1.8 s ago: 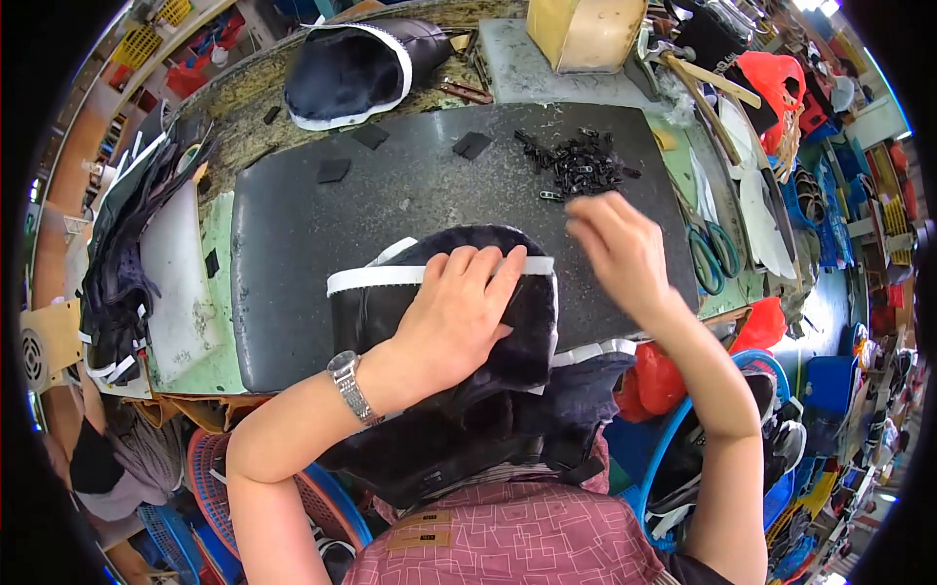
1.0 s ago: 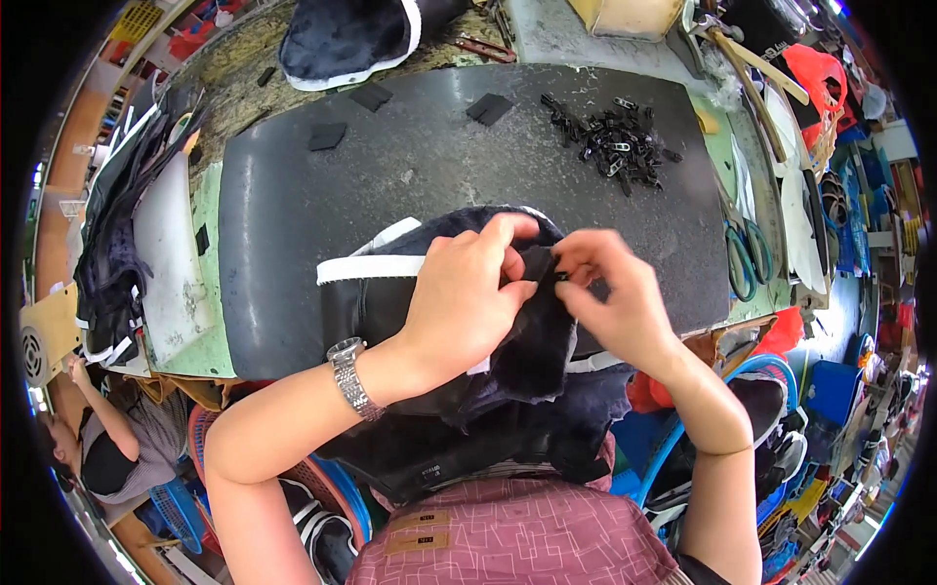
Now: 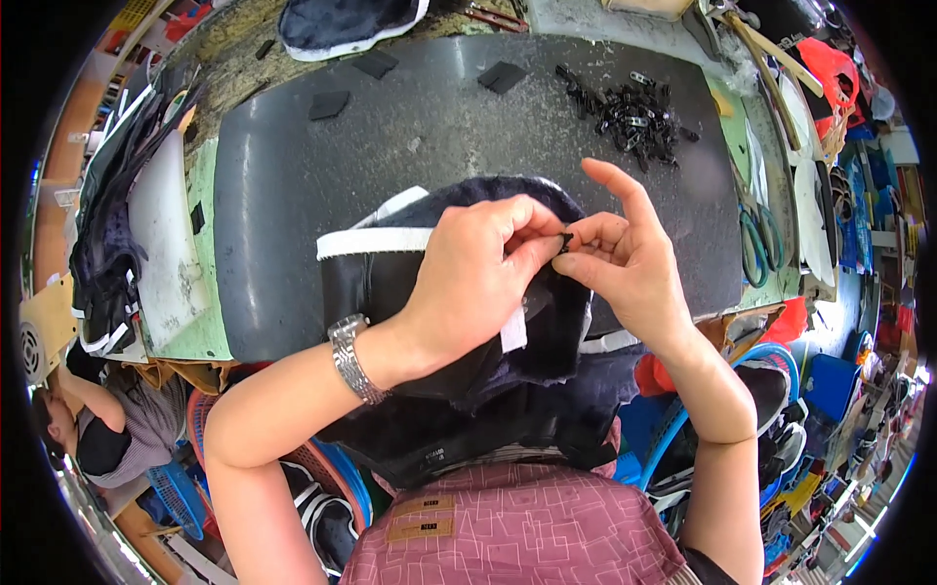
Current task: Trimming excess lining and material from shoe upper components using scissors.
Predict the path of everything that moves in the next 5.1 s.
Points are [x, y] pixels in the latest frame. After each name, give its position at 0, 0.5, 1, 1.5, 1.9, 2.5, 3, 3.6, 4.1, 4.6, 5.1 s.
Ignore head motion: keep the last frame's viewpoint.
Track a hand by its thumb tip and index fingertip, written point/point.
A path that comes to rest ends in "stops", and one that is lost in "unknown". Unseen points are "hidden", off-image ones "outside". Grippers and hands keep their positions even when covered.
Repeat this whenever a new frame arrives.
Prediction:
black fur-lined boot upper with white trim: [468, 285] [468, 284] [460, 289] [439, 318] [440, 313] [433, 299] [430, 303] [412, 268] [422, 255] [365, 166] [513, 237]
green-handled scissors: [756, 227] [756, 227] [756, 227] [756, 227] [756, 227] [756, 227] [756, 227] [756, 227] [756, 227] [756, 227] [803, 234]
left hand: [555, 249]/[555, 234] [561, 241]/[558, 235] [514, 248]/[513, 244] [444, 238]/[455, 242] [461, 271]/[464, 272] [478, 264]/[472, 275] [498, 281]/[479, 288] [363, 371]/[352, 333] [392, 358]/[369, 320] [265, 233]/[256, 193] [571, 206]/[557, 183]
right hand: [561, 260]/[587, 168] [581, 376]/[573, 357] [545, 331]/[557, 323] [502, 320]/[493, 229] [497, 317]/[493, 228] [502, 349]/[488, 324] [514, 335]/[502, 310] [521, 268]/[601, 136] [516, 238]/[593, 81] [569, 347]/[592, 278] [783, 248]/[803, 221]

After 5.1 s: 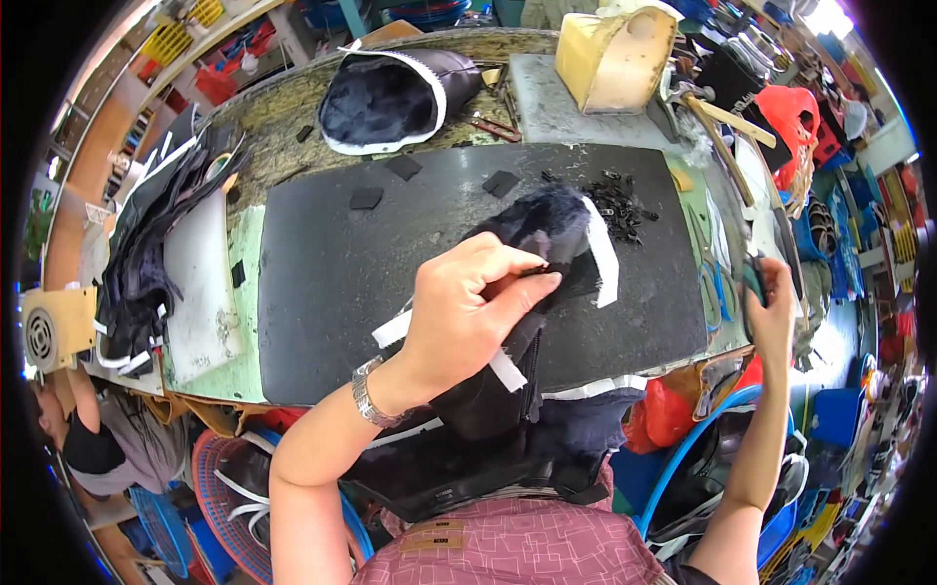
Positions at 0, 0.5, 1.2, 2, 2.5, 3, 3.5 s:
black fur-lined boot upper with white trim: [505, 307] [512, 303] [515, 304] [247, 149] [344, 110] stops
green-handled scissors: [754, 275] [666, 302] [661, 317] [737, 254] hidden hidden hidden
left hand: [543, 282]/[533, 267] [563, 297]/[554, 276] [576, 289]/[568, 276] [268, 117]/[261, 128] [181, 164]/[154, 167] [152, 247]/[129, 211] [152, 255]/[136, 212]
right hand: [739, 292]/[756, 264] [673, 344]/[692, 282] [648, 355]/[693, 309] [741, 274]/[756, 266] [729, 267]/[746, 246] [730, 242]/[744, 210] [674, 259]/[672, 225]

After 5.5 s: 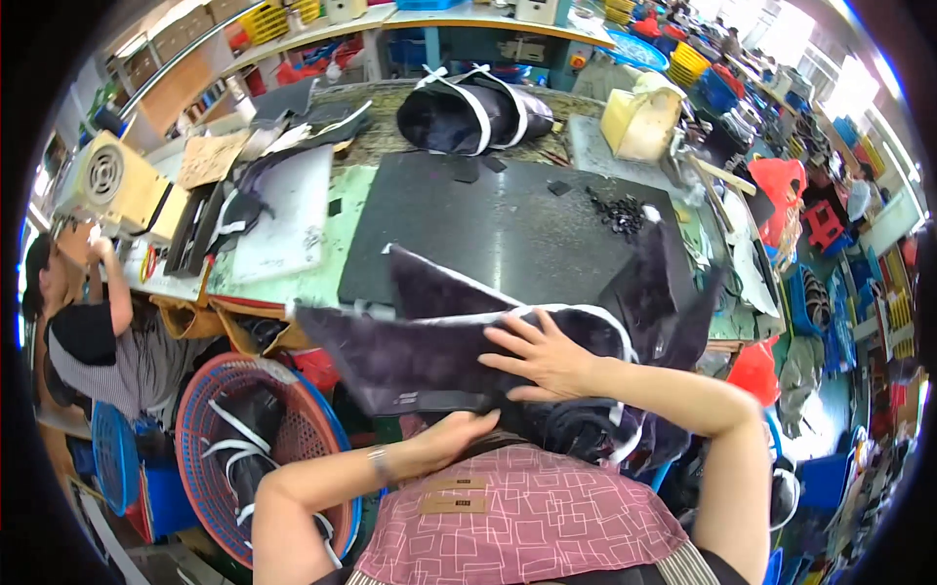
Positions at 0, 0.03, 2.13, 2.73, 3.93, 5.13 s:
black fur-lined boot upper with white trim: [263, 178] [263, 178] [263, 178] [275, 158] [579, 209] [546, 282]
stack of black fur-lined uppers: [490, 358] [497, 356] [516, 347] [497, 349] [507, 408] [507, 408]
left hand: [505, 425]/[505, 415] [495, 434]/[498, 432] [489, 274]/[495, 260] [271, 131]/[261, 141] [564, 209]/[571, 125] [595, 274]/[592, 274]
right hand: [522, 388]/[494, 337] [514, 387]/[488, 346] [507, 321]/[504, 286] [493, 360]/[478, 330] [521, 344]/[508, 308] [621, 255]/[613, 254]

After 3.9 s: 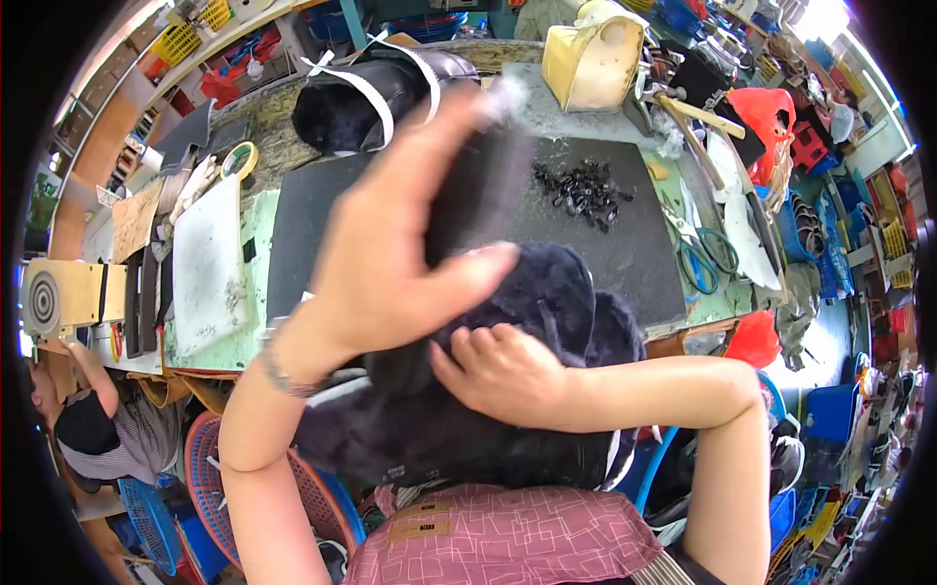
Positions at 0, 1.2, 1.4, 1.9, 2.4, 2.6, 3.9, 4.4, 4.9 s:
black fur-lined boot upper with white trim: [490, 271] [490, 308] [488, 311] [496, 315] [495, 319] [482, 315] [441, 300] [444, 309] [433, 316]
left hand: [478, 251]/[466, 114] [555, 282]/[552, 280] [556, 282]/[551, 280] [574, 275]/[571, 279] [568, 269]/[568, 268] [508, 269]/[514, 251] [465, 263]/[465, 269] [462, 281]/[455, 294] [462, 267]/[461, 280]
right hand: [470, 388]/[448, 348] [587, 251]/[577, 248] [581, 254]/[576, 240] [582, 357]/[584, 330] [578, 369]/[569, 352] [549, 339]/[551, 324] [490, 312]/[463, 210] [488, 311]/[474, 213] [486, 328]/[474, 300]

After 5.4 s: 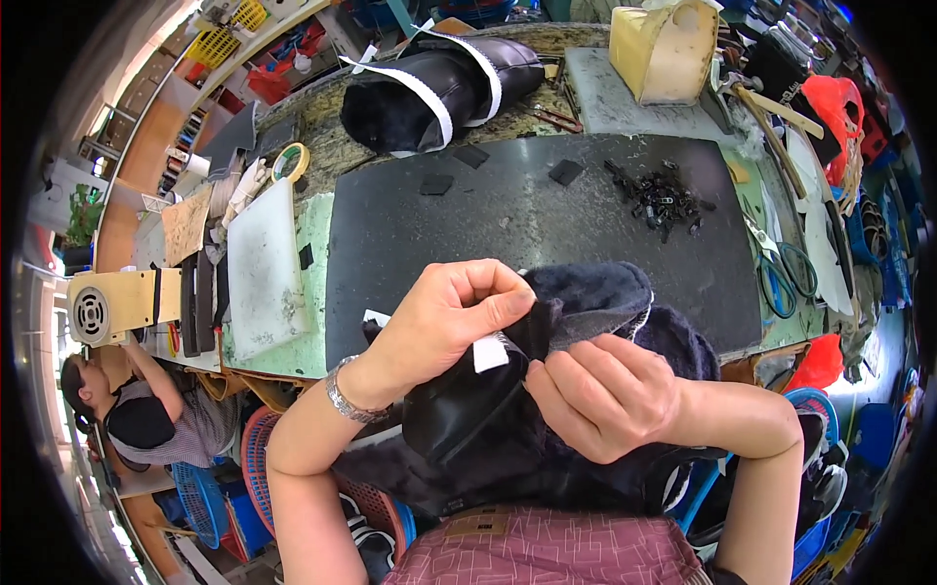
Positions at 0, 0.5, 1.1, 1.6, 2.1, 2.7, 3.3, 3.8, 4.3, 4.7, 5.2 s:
black fur-lined boot upper with white trim: [512, 358] [468, 239] [484, 298] [499, 278] [529, 290] [527, 290] [533, 287] [515, 285] [357, 130] stops
black fur-lined boot upper with white trim: [542, 468] [542, 468] [542, 468] [542, 468] [542, 468] [542, 468] [542, 468] [542, 468] [542, 468] [549, 419] [536, 416]
green-handled scissors: [776, 263] [776, 263] [776, 263] [776, 263] [745, 268] [685, 264] [675, 272] [719, 218] [787, 248] [788, 259] [788, 259]
left hand: [535, 296]/[527, 309] [364, 225]/[367, 206] [471, 383]/[480, 358] [500, 249]/[488, 232] [570, 255]/[562, 241] [578, 250]/[574, 234] [582, 248]/[575, 233] [465, 310]/[458, 262] [353, 88]/[364, 91] [373, 455]/[419, 345] [395, 492]/[419, 475]
right hand: [557, 377]/[548, 369] [586, 282]/[591, 242] [548, 284]/[576, 177] [745, 260]/[749, 239] [729, 326]/[760, 245] [697, 316]/[716, 255] [672, 319]/[724, 284] [709, 237]/[731, 270] [793, 264]/[806, 247] [649, 489]/[628, 444] [676, 409]/[643, 404]

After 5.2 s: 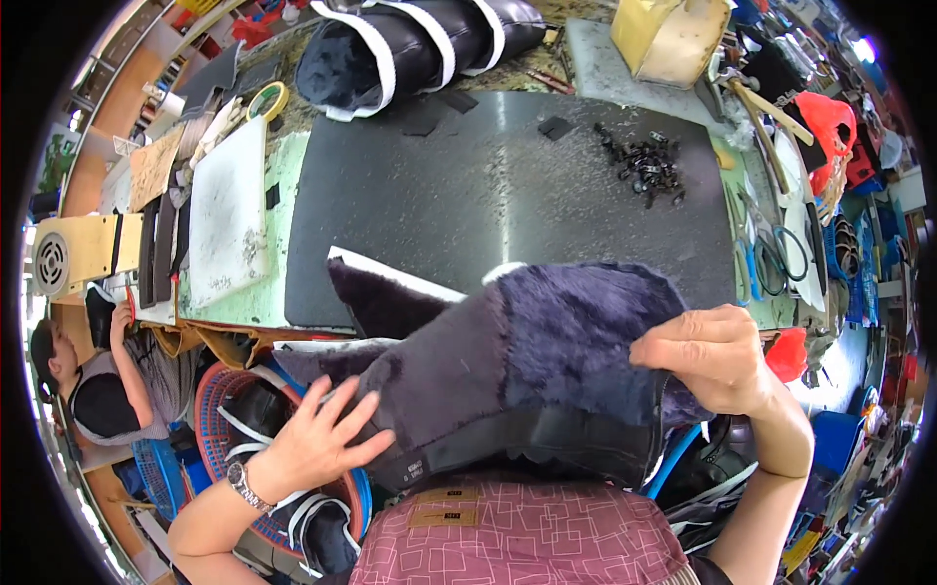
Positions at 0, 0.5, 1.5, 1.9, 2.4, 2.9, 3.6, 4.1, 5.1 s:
black fur-lined boot upper with white trim: [512, 373] [510, 284] [524, 306] [521, 307] [519, 306] [526, 310] [526, 289] [491, 322] [487, 320]
small black zipper slider: hidden hidden [623, 238] [614, 245] [620, 234] [603, 228] [565, 214] [550, 240] [523, 285]
left hand: [357, 452]/[385, 434] [544, 310]/[576, 281] [605, 250]/[600, 237] [605, 235]/[601, 233] [610, 239]/[605, 240] [619, 240]/[614, 241] [553, 174]/[551, 175] [538, 246]/[538, 250] [528, 257]/[526, 269]
right hand: [666, 369]/[637, 358] [610, 250]/[612, 235] [627, 229]/[622, 219] [616, 250]/[621, 220] [627, 240]/[628, 183] [641, 382]/[638, 368] [623, 321]/[622, 303] [560, 301]/[556, 273] [546, 293]/[548, 214]

